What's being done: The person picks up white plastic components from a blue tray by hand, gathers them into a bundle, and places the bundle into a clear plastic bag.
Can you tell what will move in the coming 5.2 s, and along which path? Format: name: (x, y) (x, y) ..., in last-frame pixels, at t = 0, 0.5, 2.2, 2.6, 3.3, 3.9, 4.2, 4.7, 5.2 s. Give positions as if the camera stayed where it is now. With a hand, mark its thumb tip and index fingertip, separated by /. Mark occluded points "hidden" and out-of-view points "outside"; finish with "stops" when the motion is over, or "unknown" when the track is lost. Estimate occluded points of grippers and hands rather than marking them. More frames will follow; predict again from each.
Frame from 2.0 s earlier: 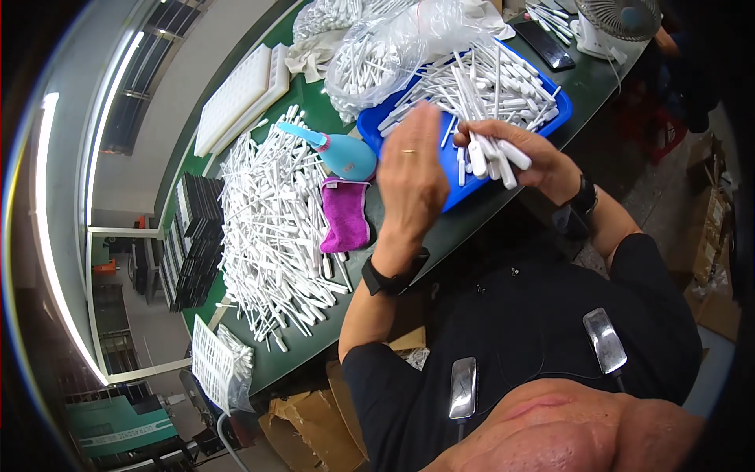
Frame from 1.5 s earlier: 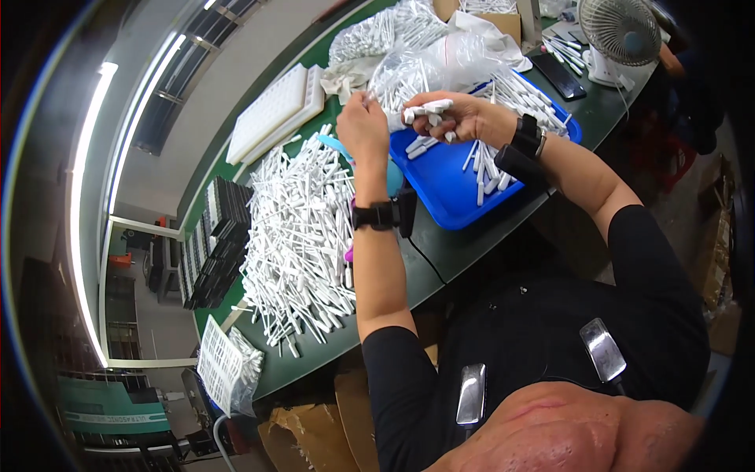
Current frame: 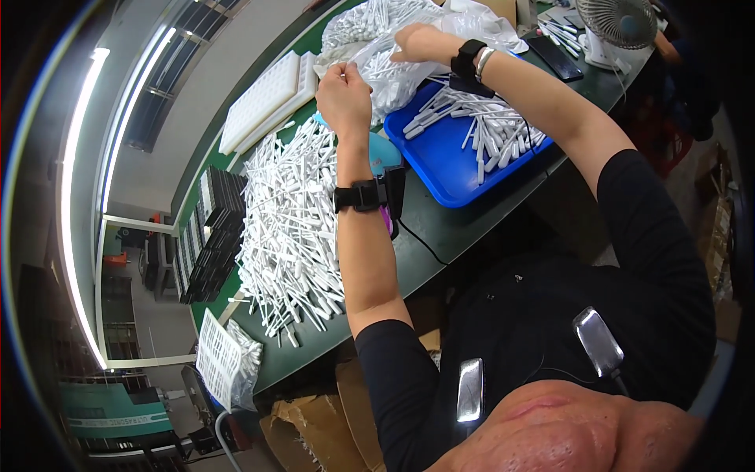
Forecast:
bundle of white plastic components: hidden hidden hidden (577, 125) (581, 138) (580, 128) (590, 127) (583, 118) (549, 158)
clear plastic bag: (395, 65) (400, 66) (413, 58) stops
left hand: (349, 65)/(354, 71) (352, 61)/(357, 69) (532, 146)/(524, 148) (523, 147)/(521, 142) (517, 121)/(514, 111) (491, 114)/(487, 113) (535, 121)/(530, 120) (475, 132)/(469, 132) (525, 155)/(538, 137)
right hand: (398, 63)/(397, 39) (392, 67)/(386, 66) (566, 111)/(564, 101) (587, 129)/(578, 126) (588, 149)/(574, 153) (578, 140)/(566, 144) (589, 134)/(574, 136) (576, 133)/(561, 135) (550, 158)/(533, 171)

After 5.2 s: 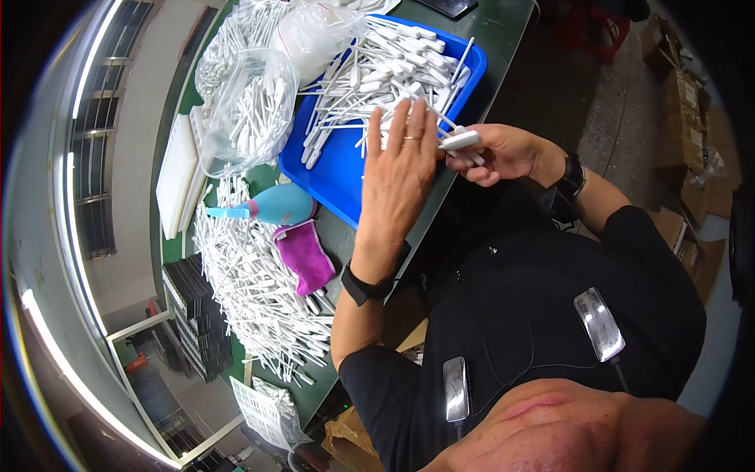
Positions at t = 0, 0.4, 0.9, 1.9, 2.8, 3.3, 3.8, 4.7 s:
bundle of white plastic components: (457, 137) (477, 183) (475, 101) (457, 130) (461, 130) (455, 138) (450, 142) (423, 141)
left hand: (426, 150)/(432, 121) (455, 171)/(473, 131) (399, 109)/(392, 107) (409, 142)/(394, 156) (393, 155)/(375, 168) (380, 167)/(370, 182) (381, 183)/(367, 194) (352, 180)/(353, 183)
right hand: (457, 138)/(443, 161) (472, 168)/(462, 191) (472, 118)/(467, 131) (448, 142)/(438, 145) (452, 137)/(443, 139) (451, 148)/(434, 146) (439, 155)/(422, 149) (413, 155)/(403, 154)

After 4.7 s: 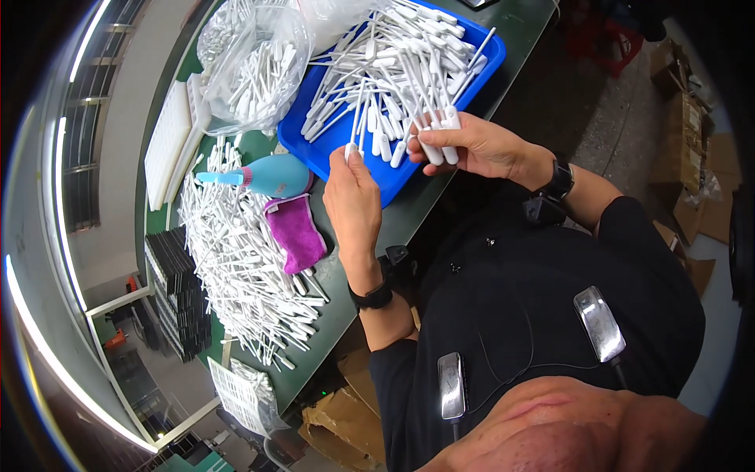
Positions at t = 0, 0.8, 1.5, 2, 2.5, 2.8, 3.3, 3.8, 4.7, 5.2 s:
bundle of white plastic components: (434, 120) (424, 131) (436, 111) (441, 117) (396, 140) (407, 128) (335, 121) (263, 76) hidden hidden
clear plastic bag: (270, 61) (270, 61) (270, 61) (270, 61) (270, 61) (270, 61) (270, 61) (280, 44) (273, 64) (273, 64)
left hand: (354, 154)/(354, 159) (349, 163)/(350, 157) (382, 136)/(357, 121) (373, 147)/(357, 151) (388, 166)/(374, 163) (404, 162)/(374, 140) (235, 129)/(201, 137) (227, 107)/(231, 110) (267, 151)/(268, 153) (398, 146)/(384, 151)
right hand: (424, 133)/(411, 131) (412, 147)/(400, 145) (433, 101)/(415, 102) (435, 113)/(416, 117) (384, 141)/(372, 147) (393, 129)/(381, 137) (315, 118)/(311, 138) (239, 70)/(244, 77) (327, 57)/(317, 57) (457, 99)/(446, 101)

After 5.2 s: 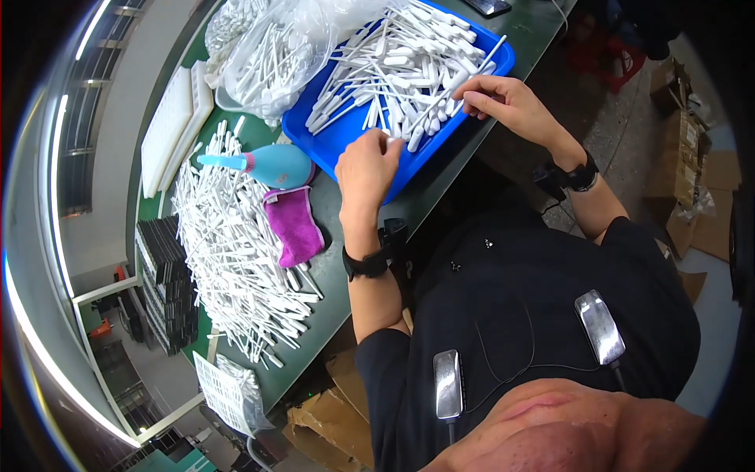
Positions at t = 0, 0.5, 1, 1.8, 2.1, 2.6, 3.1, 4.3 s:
bundle of white plastic components: hidden hidden (453, 63) (482, 92) (491, 93) (473, 108) (453, 120) (462, 117)
left hand: (403, 142)/(388, 145) (430, 104)/(416, 102) (395, 108)/(382, 96) (456, 124)/(455, 108) (415, 138)/(403, 142) (418, 137)/(403, 146) (445, 132)/(435, 141) (400, 125)/(402, 94)
right hand: (467, 97)/(455, 99) (475, 84)/(465, 79) (454, 78)/(443, 74) (481, 81)/(461, 81) (484, 80)/(473, 89) (469, 98)/(448, 104) (450, 111)/(428, 120) (456, 121)/(440, 123)

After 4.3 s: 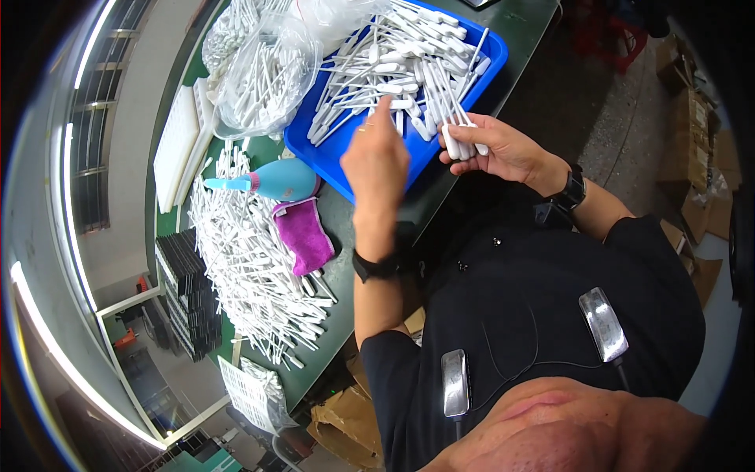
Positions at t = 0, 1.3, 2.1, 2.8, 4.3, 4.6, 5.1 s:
bundle of white plastic components: (457, 123) (462, 122) (455, 139) (449, 139) (454, 126) (440, 127) (419, 120)
left hand: (397, 135)/(395, 104) (371, 128)/(365, 122) (396, 130)/(378, 113) (415, 148)/(407, 127) (407, 133)/(390, 139) (378, 149)/(366, 160) (425, 144)/(394, 134)
right hand: (450, 128)/(435, 130) (455, 127)/(434, 125) (447, 148)/(437, 153) (449, 130)/(436, 141) (446, 120)/(430, 123) (431, 121)/(418, 124) (409, 121)/(395, 132)

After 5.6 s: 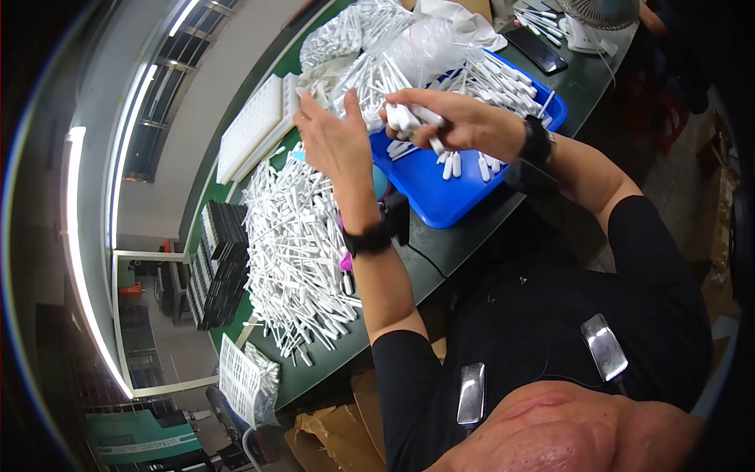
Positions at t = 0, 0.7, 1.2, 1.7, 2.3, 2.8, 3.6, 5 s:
bundle of white plastic components: (403, 110) (352, 96) hidden hidden hidden hidden hidden hidden
bundle of white plastic components: hidden hidden hidden hidden (474, 157) (512, 158) (513, 165) (500, 169)
clear plastic bag: (387, 68) (378, 80) (374, 81) (386, 84) stops
left hand: (342, 95)/(315, 98) (330, 105)/(331, 107) (316, 92)/(316, 94) (432, 143)/(415, 159) (478, 177)/(462, 187) (431, 161)/(418, 162) (440, 152)/(433, 144) (424, 178)/(412, 178)
right hand: (393, 98)/(387, 114) (340, 103)/(343, 99) (349, 99)/(353, 89) (483, 106)/(472, 105) (488, 163)/(475, 172) (510, 152)/(498, 164) (506, 160)/(488, 166) (491, 164)/(476, 169)

